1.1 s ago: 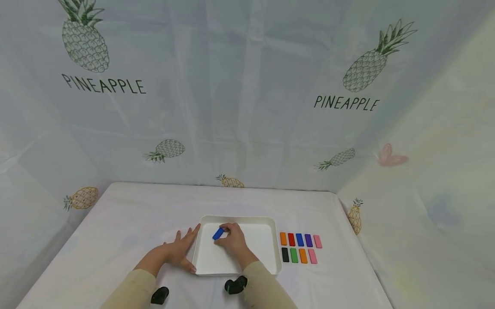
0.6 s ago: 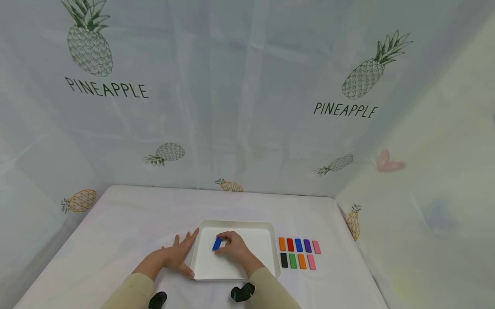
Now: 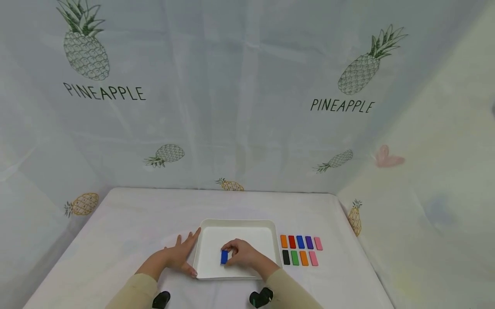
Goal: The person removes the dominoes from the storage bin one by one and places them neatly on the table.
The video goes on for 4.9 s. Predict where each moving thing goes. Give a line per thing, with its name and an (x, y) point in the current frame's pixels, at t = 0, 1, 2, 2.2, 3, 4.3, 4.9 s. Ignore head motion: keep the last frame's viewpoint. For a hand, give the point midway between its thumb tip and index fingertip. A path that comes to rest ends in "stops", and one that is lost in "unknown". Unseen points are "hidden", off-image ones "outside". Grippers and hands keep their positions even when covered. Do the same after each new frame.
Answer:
blue domino: (224, 257) (246, 267) (276, 262) (284, 262) (314, 258) (323, 258) (323, 258)
right hand: (223, 263) (247, 273) (276, 270) (286, 268) (317, 263) (325, 263) (326, 262)

